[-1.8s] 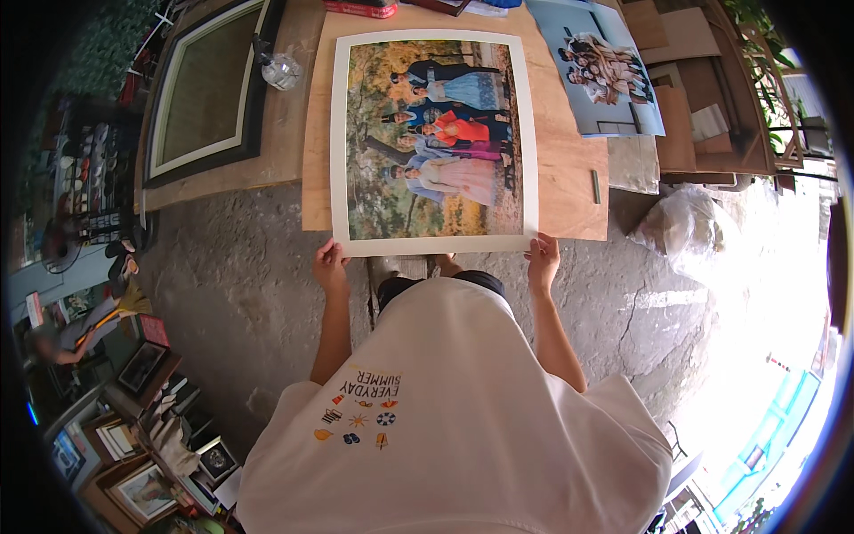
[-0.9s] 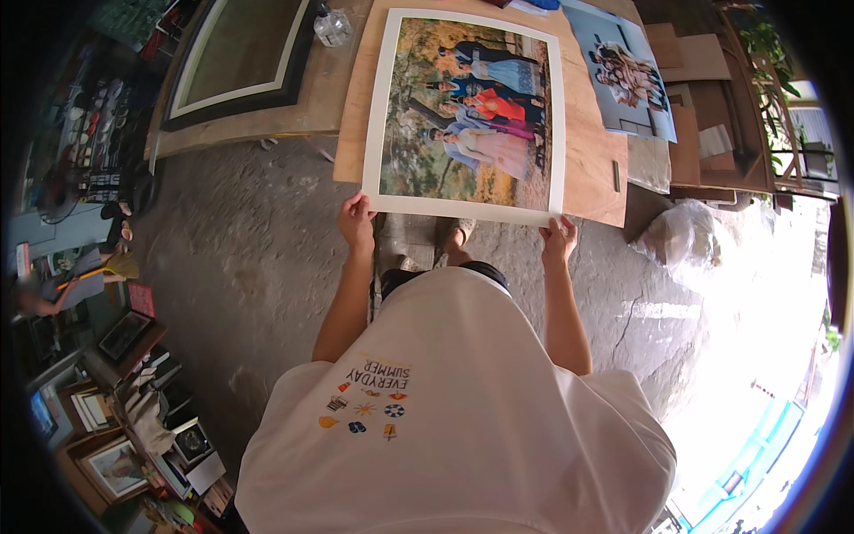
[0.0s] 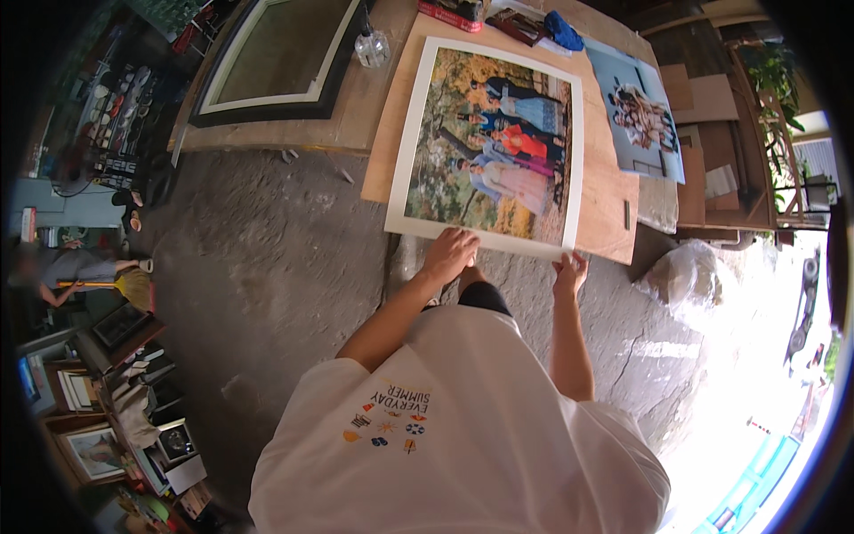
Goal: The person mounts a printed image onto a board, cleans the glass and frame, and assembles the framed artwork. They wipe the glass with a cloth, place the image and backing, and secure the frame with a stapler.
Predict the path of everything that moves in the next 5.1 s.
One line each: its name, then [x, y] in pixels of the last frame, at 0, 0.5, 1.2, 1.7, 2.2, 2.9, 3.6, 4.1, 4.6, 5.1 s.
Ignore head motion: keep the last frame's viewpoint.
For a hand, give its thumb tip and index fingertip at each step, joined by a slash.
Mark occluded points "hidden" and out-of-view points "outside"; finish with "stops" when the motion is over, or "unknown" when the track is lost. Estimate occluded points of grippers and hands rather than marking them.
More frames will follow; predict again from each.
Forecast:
small piece of masking tape: hidden hidden [462, 7] [513, 66] [572, 161] [472, 257] [475, 255] [475, 253] [474, 254] hidden
left hand: [470, 254]/[477, 242] [467, 265]/[472, 254] [466, 277]/[470, 263] [461, 272]/[468, 263] [465, 261]/[472, 252] [460, 250]/[471, 245] stops
right hand: [564, 253]/[573, 252] [545, 77]/[544, 81] [469, 6]/[464, 8] [505, 22]/[508, 22] [573, 162]/[575, 162] [482, 265]/[480, 262] [486, 262]/[483, 260] [487, 258]/[483, 260] [480, 257]/[480, 260] [483, 258]/[484, 253]

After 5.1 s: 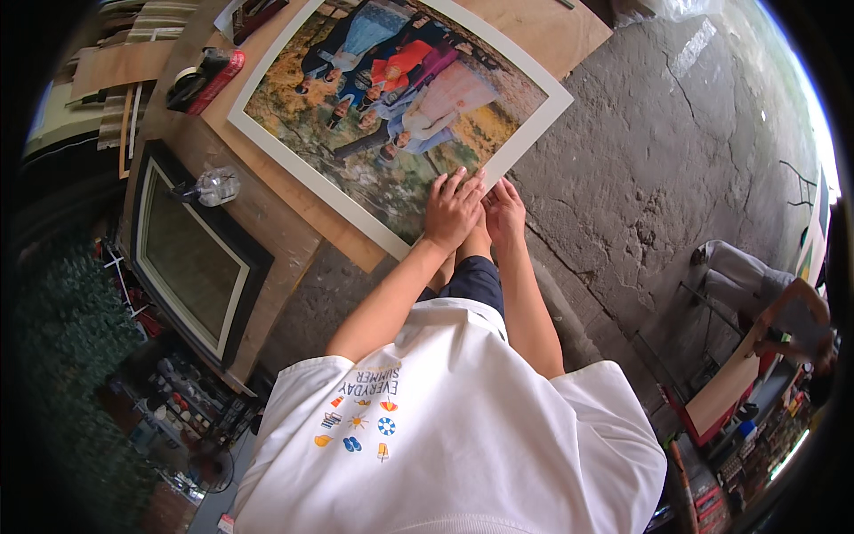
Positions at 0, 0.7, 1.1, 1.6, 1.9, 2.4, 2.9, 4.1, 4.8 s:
white-bordered autumn group photo: [394, 99] [377, 97] [385, 102] [394, 97] outside outside outside stops
left hand: [478, 201]/[481, 185] [477, 212]/[473, 186] [338, 273]/[329, 266] [348, 277]/[351, 270] [344, 277]/[347, 271] [431, 297]/[431, 300] [484, 302]/[485, 302] [211, 337]/[209, 340] [200, 347]/[207, 349]
right hand: [501, 178]/[496, 172] [497, 171]/[481, 179] [478, 184]/[474, 183] [510, 179]/[508, 177] [551, 8]/[548, 9] outside outside [246, 224]/[256, 210] [224, 227]/[241, 212]

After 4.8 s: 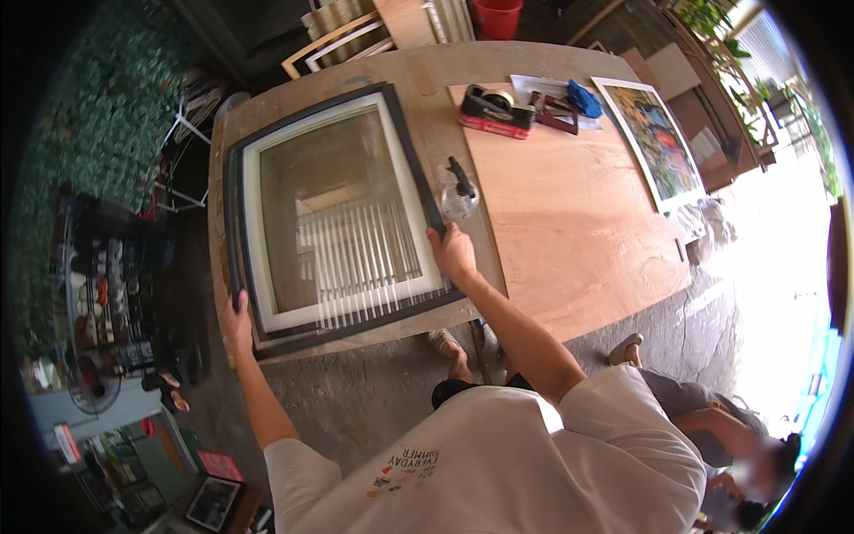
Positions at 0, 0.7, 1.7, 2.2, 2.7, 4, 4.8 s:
black picture frame with glass: [336, 214] [422, 191] [580, 254] [574, 246] [569, 247] [577, 243] [577, 243]
clear spray bottle with black trigger: [459, 196] [459, 196] [459, 196] [459, 196] [459, 196] [595, 306] [506, 259]
blue cloth: [583, 99] [583, 99] [583, 99] [583, 99] [583, 99] [578, 100] [631, 172]
left hand: [246, 289]/[242, 295] [315, 384]/[317, 388] [534, 332]/[520, 345] [520, 319]/[508, 331] [497, 256]/[474, 266] [599, 285]/[594, 281] [494, 244]/[470, 225]
right hand: [433, 230]/[449, 231] [586, 248]/[593, 248] [652, 282]/[654, 289] [648, 278]/[653, 284] [652, 267]/[659, 268] [575, 109]/[581, 91] [643, 162]/[628, 156]

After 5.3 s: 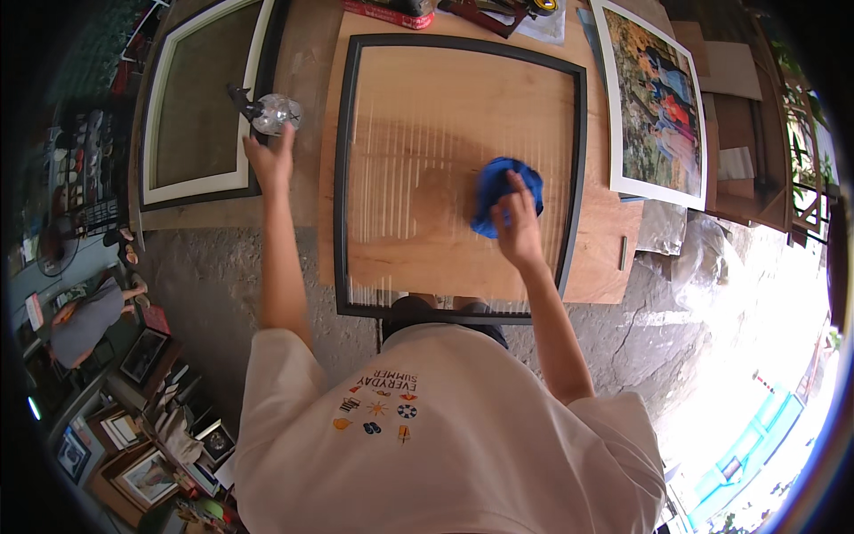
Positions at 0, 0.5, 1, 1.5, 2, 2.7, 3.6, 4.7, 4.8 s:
black picture frame with glass: [458, 174] [461, 176] [456, 173] [454, 172] [452, 171] [462, 184] [454, 190] [461, 177] [461, 176]
blue cloth: [506, 196] [495, 150] [524, 136] [446, 145] [386, 73] [395, 296] [486, 290] [566, 189] [571, 147]
left hand: [295, 129]/[256, 125] [343, 248]/[347, 169] [344, 249]/[344, 170] unknown
right hand: [500, 207]/[506, 198] [482, 160]/[490, 131] [507, 148]/[511, 123] [448, 173]/[432, 156] [372, 86]/[370, 67] [398, 313]/[386, 303] [489, 302]/[478, 283] [556, 188]/[573, 175] [563, 146]/[578, 133]

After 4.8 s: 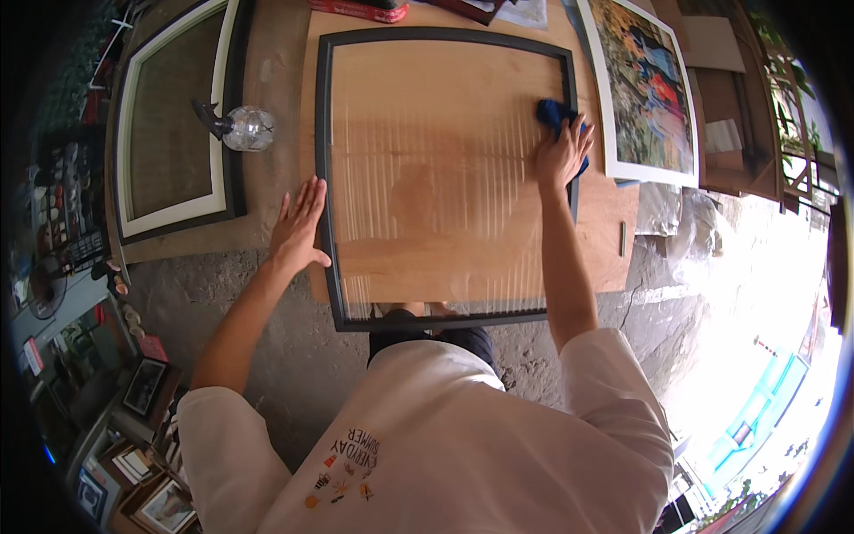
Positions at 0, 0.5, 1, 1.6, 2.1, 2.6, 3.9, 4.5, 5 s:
blue cloth: [562, 133] [431, 63] [365, 259] [436, 267] [501, 230] [492, 190] [551, 99] [560, 75] [362, 176]
left hand: [326, 269]/[321, 183] [330, 272]/[325, 186] [328, 262]/[325, 180] [319, 251]/[322, 168] [326, 259]/[323, 175] [331, 263]/[324, 178] unknown
right hand: [553, 133]/[567, 119] [406, 60]/[418, 42] [366, 275]/[345, 258] [432, 294]/[428, 269] [474, 241]/[487, 218] [463, 199]/[476, 177] [516, 100]/[522, 83] [528, 79]/[541, 62] [362, 192]/[347, 175]

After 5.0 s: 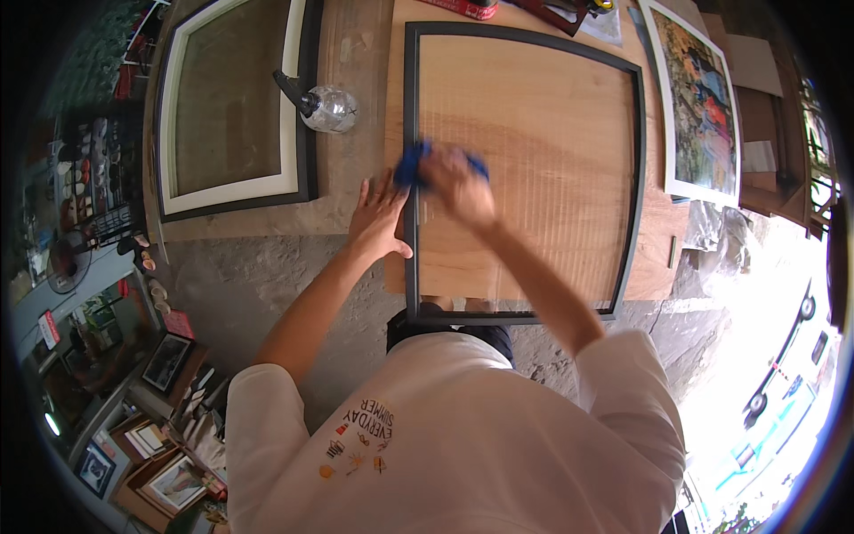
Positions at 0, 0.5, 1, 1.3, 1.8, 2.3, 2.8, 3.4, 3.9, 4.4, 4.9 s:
black picture frame with glass: [523, 171] [530, 187] [524, 185] [519, 192] [510, 198] [507, 199] [515, 177] [524, 166] [526, 173] [514, 193] [510, 205]
blue cloth: [440, 168] [531, 227] [547, 186] [446, 229] [578, 315] [534, 309] [620, 252] [610, 82] [446, 48] [442, 308] [609, 309]
left hand: [406, 256]/[411, 171] [398, 240]/[406, 156] [408, 245]/[412, 161] [414, 239]/[415, 165] [413, 246]/[416, 165] [408, 241]/[411, 164] [406, 252]/[409, 170] [407, 262]/[408, 177] [409, 256]/[413, 171] [413, 243]/[415, 162] [412, 242]/[415, 160]
right hand: [443, 186]/[429, 167] [611, 251]/[599, 244] [518, 188]/[551, 165] [434, 250]/[434, 230] [562, 316]/[571, 303] [521, 319]/[532, 309] [613, 241]/[626, 240] [592, 67]/[604, 64] [426, 66]/[426, 51] [427, 323]/[428, 309] [593, 310]/[605, 302]

